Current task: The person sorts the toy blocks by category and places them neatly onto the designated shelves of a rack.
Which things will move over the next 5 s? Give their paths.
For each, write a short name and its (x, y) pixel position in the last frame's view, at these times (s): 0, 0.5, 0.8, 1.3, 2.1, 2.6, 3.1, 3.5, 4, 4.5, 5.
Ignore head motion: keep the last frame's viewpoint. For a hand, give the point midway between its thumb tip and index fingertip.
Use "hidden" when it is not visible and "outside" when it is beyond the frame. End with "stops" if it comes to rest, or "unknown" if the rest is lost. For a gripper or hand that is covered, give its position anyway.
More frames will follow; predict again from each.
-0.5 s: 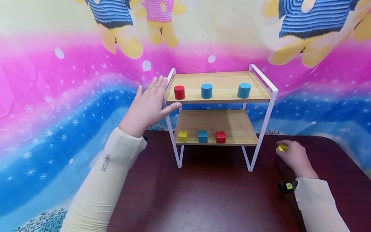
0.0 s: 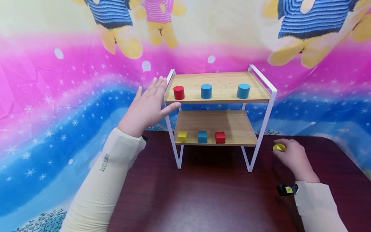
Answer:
yellow cube block: (279, 148) (278, 146) (277, 146) (276, 147) (274, 148) (269, 151) (264, 151) (257, 150) (252, 148) (246, 144) (242, 140)
right hand: (277, 147) (276, 146) (274, 145) (273, 146) (270, 148) (266, 150) (260, 150) (254, 149) (248, 148) (243, 144) (240, 140)

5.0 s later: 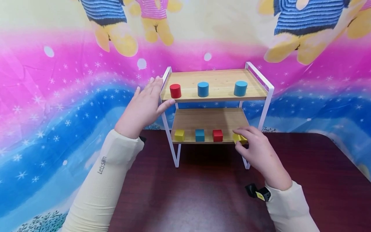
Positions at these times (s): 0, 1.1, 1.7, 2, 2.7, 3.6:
right hand: (238, 138) (234, 133) (233, 133) (233, 133) (233, 135) (246, 139)

